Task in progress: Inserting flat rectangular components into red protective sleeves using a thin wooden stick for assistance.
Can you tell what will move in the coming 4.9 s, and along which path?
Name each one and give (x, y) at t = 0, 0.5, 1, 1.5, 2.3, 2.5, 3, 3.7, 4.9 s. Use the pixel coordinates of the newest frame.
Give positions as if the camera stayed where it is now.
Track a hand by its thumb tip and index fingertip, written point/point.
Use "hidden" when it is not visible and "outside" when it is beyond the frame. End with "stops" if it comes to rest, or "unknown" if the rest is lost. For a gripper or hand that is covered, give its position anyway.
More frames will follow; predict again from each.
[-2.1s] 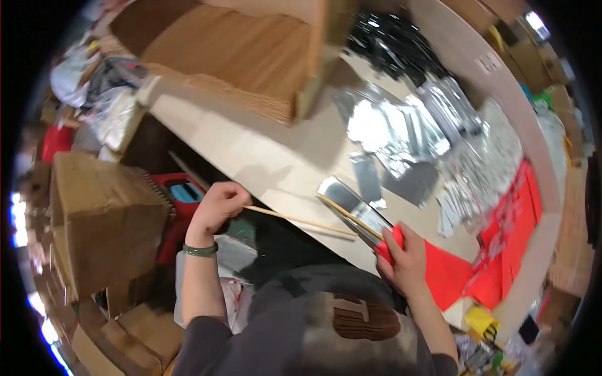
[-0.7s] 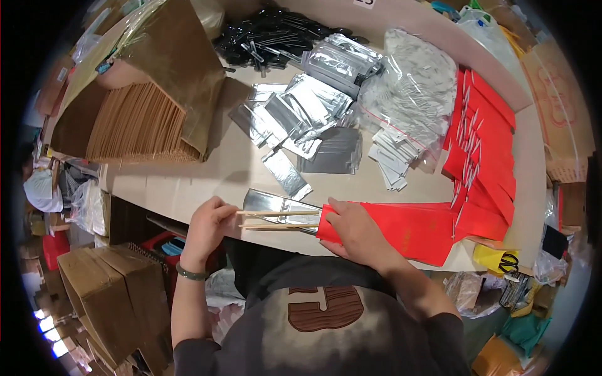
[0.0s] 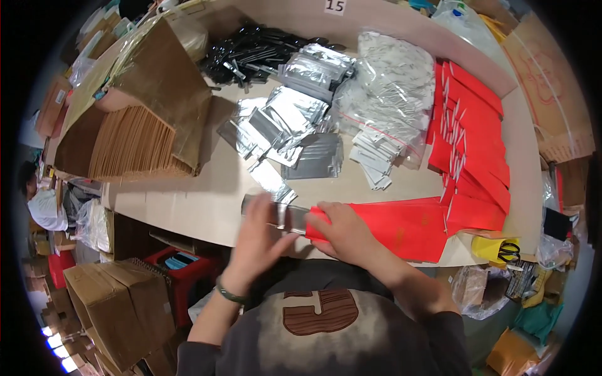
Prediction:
curved metal scoop: (279, 214) (359, 242) (301, 222) (266, 234) (238, 234) (246, 230) (246, 230) (246, 230) hidden
red paper sleeve: (381, 227) (402, 218) (401, 217) (429, 211) (474, 169) hidden hidden hidden hidden
red paper sleeve: hidden hidden (384, 229) (370, 223) (365, 225) (365, 224) (365, 224) (363, 227) (448, 173)
silver foil packet: (273, 181) (273, 181) (273, 181) (273, 181) (273, 181) (273, 181) (244, 160) (249, 229) hidden
left hand: (294, 235)/(282, 201) (332, 272)/(335, 250) (289, 246)/(280, 221) (333, 260)/(336, 202) (319, 252)/(327, 208) (316, 247)/(316, 195) (257, 107)/(258, 99) (212, 216)/(214, 214) (248, 193)/(247, 190)
right hand: (319, 242)/(310, 218) (369, 249)/(366, 217) (329, 222)/(341, 222) (386, 213)/(396, 191) (456, 174)/(463, 140) (364, 168)/(368, 163) (254, 177)/(256, 167) (256, 233)/(260, 225) (330, 161)/(340, 147)

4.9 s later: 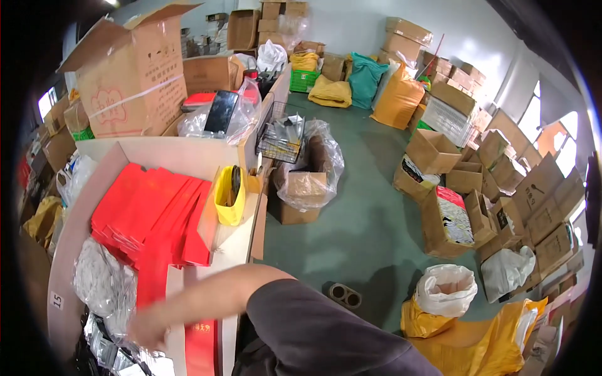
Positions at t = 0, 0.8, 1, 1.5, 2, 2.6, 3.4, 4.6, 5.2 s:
red paper sleeve: (200, 343) (186, 330) (189, 332) (193, 337) (188, 375) (188, 375) (188, 375) (190, 368) (186, 345)
right hand: (162, 365)/(151, 355) outside outside outside (152, 337)/(149, 333) (159, 330)/(152, 329) outside outside (196, 365)/(187, 357)

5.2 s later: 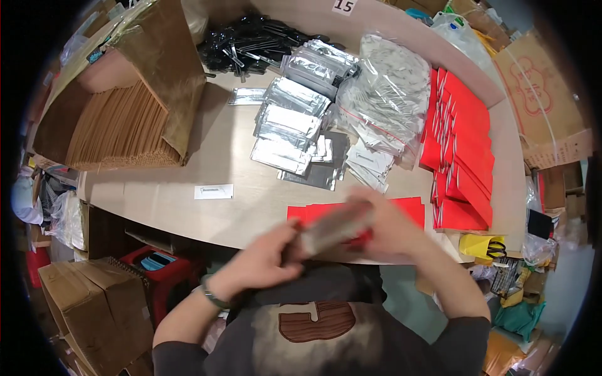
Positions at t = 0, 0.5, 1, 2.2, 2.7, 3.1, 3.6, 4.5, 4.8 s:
curved metal scoop: (331, 230) (281, 226) (228, 225) (228, 225) (273, 222) (351, 267) (278, 236) (283, 232) (287, 231)
red paper sleeve: hidden (374, 225) (359, 222) (350, 228) (379, 216) (409, 214) stops
red paper sleeve: hidden hidden hidden hidden hidden (330, 226) (371, 230) (372, 224) (370, 222)
small white paper packet: (214, 192) (214, 192) (199, 189) (254, 224) hidden hidden hidden hidden hidden
left hand: (298, 266)/(300, 240) (256, 252)/(254, 220) (136, 120)/(131, 115) (255, 231)/(254, 223) (259, 230)/(260, 206) (315, 276)/(319, 255) (255, 258)/(255, 223) (258, 251)/(260, 216) (263, 254)/(259, 218)
right hand: (351, 223)/(355, 207) (317, 223)/(325, 222) (229, 195)/(233, 190) (290, 251)/(293, 231) (320, 232)/(324, 215) (331, 247)/(332, 222) (311, 224)/(319, 224) (309, 227)/(315, 226) (317, 221)/(324, 221)

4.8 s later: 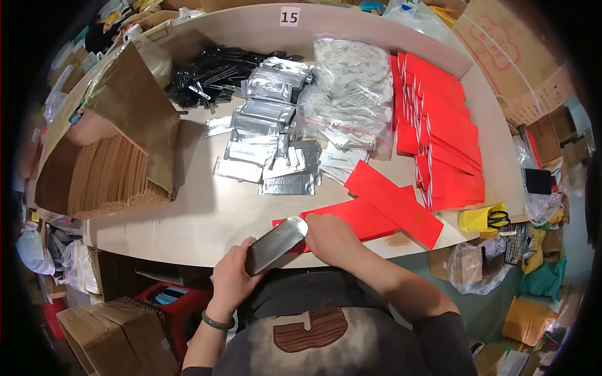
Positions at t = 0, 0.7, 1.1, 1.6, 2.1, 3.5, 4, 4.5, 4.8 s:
curved metal scoop: (274, 245) (228, 254) (196, 258) (196, 258) (196, 258) (328, 226) (305, 235) (266, 206) (271, 234)
red paper sleeve: (395, 204) (432, 146) hidden hidden hidden hidden hidden hidden hidden
red paper sleeve: (352, 222) (352, 224) (330, 227) (330, 227) (330, 227) (337, 217) (339, 216) (349, 210) (354, 205)
silver foil packet: hidden hidden hidden (245, 171) (235, 241) hidden hidden hidden hidden
left hand: (260, 271)/(249, 239) (320, 255)/(314, 211) (278, 240)/(251, 193) (140, 177)/(143, 172) (167, 249)/(173, 250) (317, 270)/(313, 251) (297, 275)/(290, 253) (267, 250)/(258, 237) (258, 259)/(250, 231)
right hand: (304, 230)/(311, 229) (411, 124)/(415, 119) (351, 167)/(350, 157) (262, 175)/(263, 172) (257, 239)/(252, 229) (319, 247)/(322, 226) (300, 245)/(298, 227) (316, 243)/(328, 217) (305, 230)/(315, 228)

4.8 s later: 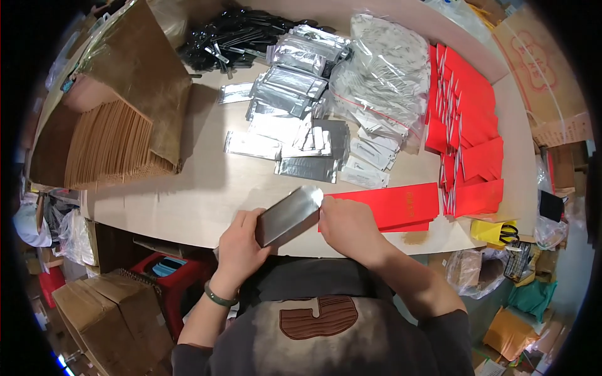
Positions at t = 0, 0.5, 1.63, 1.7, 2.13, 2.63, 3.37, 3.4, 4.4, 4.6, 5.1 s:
curved metal scoop: (285, 218) (242, 228) (242, 228) (242, 228) (269, 230) (365, 256) (253, 225) (253, 225) (253, 225) (253, 225) (278, 227)
red paper sleeve: (377, 223) (355, 215) (370, 211) (365, 215) (376, 216) (390, 205) (374, 195) (374, 195) hidden hidden hidden
red paper sleeve: hidden hidden hidden hidden hidden hidden (346, 217) (346, 217) (355, 209) (355, 219) (381, 212)
pair of wooden chopsticks: hidden hidden hidden hidden hidden hidden hidden hidden (234, 222) (272, 225) hidden
left hand: (267, 242)/(261, 211) (167, 157)/(158, 141) (234, 231)/(235, 224) (258, 230)/(259, 222) (270, 228)/(260, 204) (333, 274)/(335, 254) (238, 215)/(231, 184) (214, 197)/(204, 171) (194, 237)/(196, 236) (256, 230)/(258, 222) (267, 233)/(260, 211)
right hand: (320, 216)/(330, 215) (361, 176)/(365, 170) (304, 243)/(306, 224) (298, 241)/(301, 222) (288, 233)/(287, 217) (336, 228)/(334, 203) (333, 192)/(341, 184) (352, 185)/(360, 179) (291, 236)/(291, 219) (300, 244)/(301, 225) (322, 229)/(317, 213)

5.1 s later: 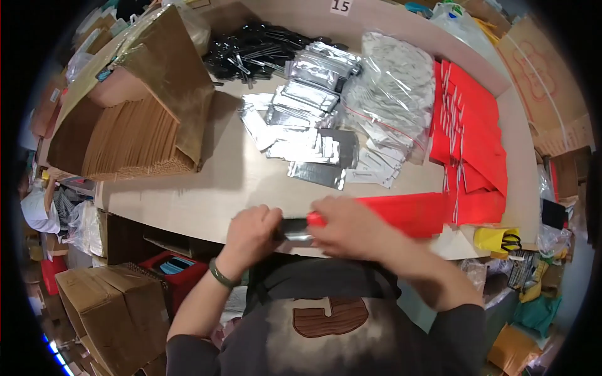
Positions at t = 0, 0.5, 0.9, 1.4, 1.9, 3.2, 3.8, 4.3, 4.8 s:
curved metal scoop: (290, 228) (340, 217) (289, 233) (267, 225) (267, 225) (280, 217) (342, 227) (281, 229) (257, 223)
red paper sleeve: (386, 214) (398, 211) (396, 208) (396, 208) hidden hidden hidden hidden hidden
red paper sleeve: hidden hidden (379, 221) (350, 219) (350, 219) (386, 219) (398, 213) (389, 207) (389, 207)
red paper sleeve: hidden hidden hidden hidden hidden hidden hidden (364, 222) (345, 217)
silver foil packet: (257, 129) (257, 129) (257, 129) (257, 129) (255, 205) hidden hidden hidden hidden
small white paper packet: hidden hidden (366, 177) (284, 141) (256, 202) hidden hidden hidden hidden
left hand: (280, 234)/(275, 212) (308, 254)/(306, 234) (274, 249)/(278, 216) (152, 145)/(152, 141) (156, 139)/(154, 135) (295, 239)/(288, 203) (311, 259)/(314, 236) (284, 243)/(285, 207) (157, 148)/(160, 143)
right hand: (332, 232)/(328, 216) (340, 231)/(351, 216) (317, 226)/(324, 224) (293, 151)/(297, 148) (274, 205)/(273, 197) (312, 239)/(302, 221) (338, 233)/(353, 218) (330, 208)/(338, 205) (332, 159)/(331, 155)

